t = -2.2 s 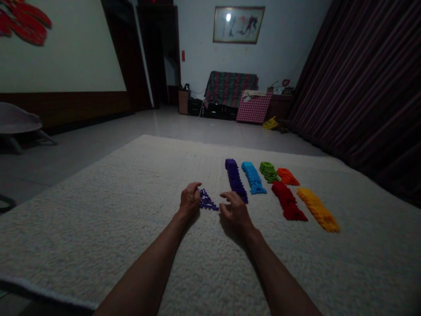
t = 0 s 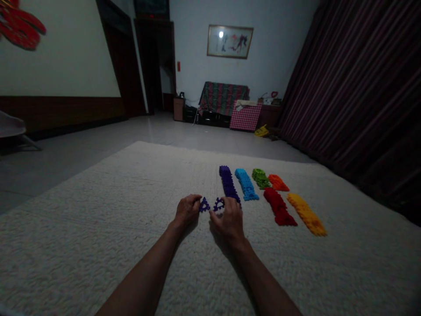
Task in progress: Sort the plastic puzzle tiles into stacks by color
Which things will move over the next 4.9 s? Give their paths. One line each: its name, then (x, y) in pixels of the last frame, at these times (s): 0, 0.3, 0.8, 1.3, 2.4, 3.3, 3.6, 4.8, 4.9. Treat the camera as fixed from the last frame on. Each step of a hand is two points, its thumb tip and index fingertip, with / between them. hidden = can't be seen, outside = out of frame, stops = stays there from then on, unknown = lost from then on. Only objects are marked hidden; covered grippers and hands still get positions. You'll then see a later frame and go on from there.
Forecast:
purple triangular tile: (219, 205) (234, 208) (235, 208) (234, 208) hidden hidden hidden hidden hidden
purple triangular tile: (204, 205) (204, 205) (204, 205) (205, 205) (211, 202) (238, 206) (235, 209) hidden hidden
left hand: (197, 201)/(203, 197) (197, 201)/(203, 197) (198, 201)/(203, 198) (198, 201)/(203, 198) (206, 202)/(207, 203) (197, 197)/(198, 194) (197, 198)/(198, 194) unknown
right hand: (214, 210)/(220, 200) (229, 207)/(236, 198) (230, 207)/(239, 199) (229, 207)/(238, 199) (213, 212)/(211, 201) (245, 204)/(239, 197) (245, 213)/(233, 201) (227, 214)/(221, 208) (223, 218)/(217, 213)

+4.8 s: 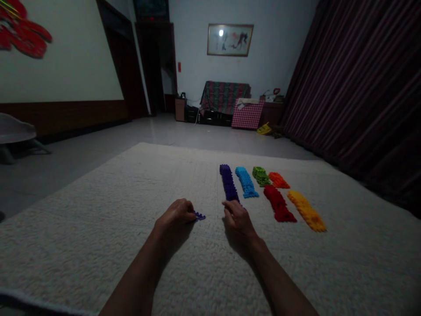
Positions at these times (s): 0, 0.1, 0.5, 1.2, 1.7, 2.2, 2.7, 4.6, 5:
purple triangular tile: (202, 221) (202, 222) (214, 218) (227, 208) (235, 211) (235, 210) hidden hidden hidden
stack of purple tiles: (229, 184) (229, 184) (229, 184) (229, 184) (229, 184) (229, 184) (229, 184) (232, 193) (223, 194)
right hand: (226, 211)/(220, 205) (222, 214)/(216, 210) (221, 214)/(214, 216) (235, 207)/(229, 203) (239, 208)/(239, 200) (235, 210)/(237, 197) (230, 210)/(237, 195) (226, 207)/(238, 188) (215, 203)/(227, 184)

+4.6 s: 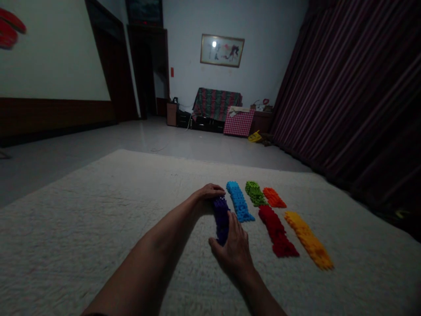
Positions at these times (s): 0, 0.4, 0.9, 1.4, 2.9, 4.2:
stack of purple tiles: (222, 219) (210, 220) (145, 208) (106, 205) (98, 213) (76, 222)
left hand: (226, 194)/(225, 191) (214, 202)/(214, 196) (156, 189)/(159, 189) (111, 182)/(115, 180) (103, 207)/(109, 205) (249, 195)/(243, 189)
right hand: (215, 237)/(229, 211) (201, 233)/(215, 207) (123, 228)/(141, 202) (90, 206)/(104, 188) (106, 241)/(99, 226) (237, 214)/(251, 202)

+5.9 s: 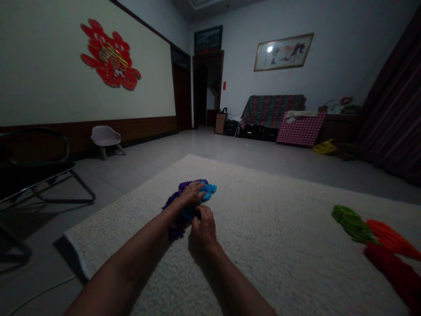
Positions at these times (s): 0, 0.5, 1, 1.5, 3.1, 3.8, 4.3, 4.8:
stack of blue tiles: (201, 193) (201, 191) (188, 200) stops
stack of red tiles: (398, 272) (398, 272) (398, 272) (409, 284) (197, 194) (194, 198) stops
left hand: (204, 196)/(206, 189) (198, 200)/(203, 193) (240, 218)/(244, 213) (389, 261)/(377, 247) (201, 181)/(200, 173) (253, 211)/(255, 204) (330, 222)/(321, 209) (358, 214)/(342, 204)
right hand: (196, 218)/(193, 209) (218, 235)/(213, 233) (327, 265)/(313, 248) (397, 298)/outside (191, 196)/(198, 192) (317, 241)/(313, 227) (354, 242)/(378, 235) (353, 238)/(378, 231)

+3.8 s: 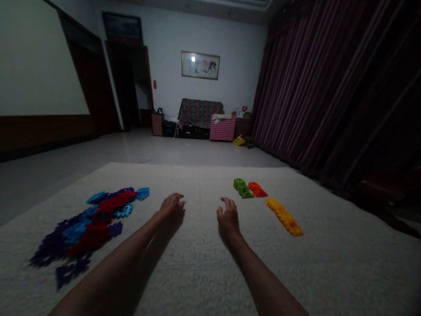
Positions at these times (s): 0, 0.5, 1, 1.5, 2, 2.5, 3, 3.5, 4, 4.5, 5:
stack of green tiles: (243, 188) (243, 188) (243, 190) (239, 194) (183, 206) (116, 208) (127, 208) stops
stack of yellow tiles: (284, 217) (284, 217) (284, 217) (284, 217) (284, 217) (284, 217) (284, 217) (280, 211) (286, 218) (261, 215) (168, 214)
left hand: (180, 203)/(183, 196) (230, 191)/(226, 184) (244, 181)/(238, 177) (238, 191)/(237, 185) (185, 203)/(184, 194) unknown
right hand: (221, 207)/(219, 198) (242, 199)/(251, 190) (242, 197)/(251, 188) (238, 204)/(244, 192) (178, 219)/(188, 204) (112, 219)/(121, 203) (253, 207)/(255, 196) (278, 219)/(289, 211) (281, 221)/(289, 209) (257, 221)/(263, 209) (154, 221)/(163, 206)

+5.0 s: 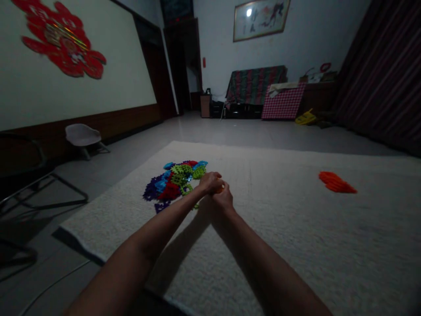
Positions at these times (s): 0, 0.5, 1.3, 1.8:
stack of yellow tiles: (220, 187) (181, 188) (181, 177) (181, 177)
stack of orange tiles: (336, 183) (336, 183) (333, 181) (326, 176)
left hand: (222, 180)/(221, 177) (190, 163)/(192, 159) (277, 190)/(278, 191) (298, 188)/(298, 185)
right hand: (210, 190)/(217, 180) (188, 185)/(185, 181) (330, 183)/(352, 176) (321, 178)/(330, 171)

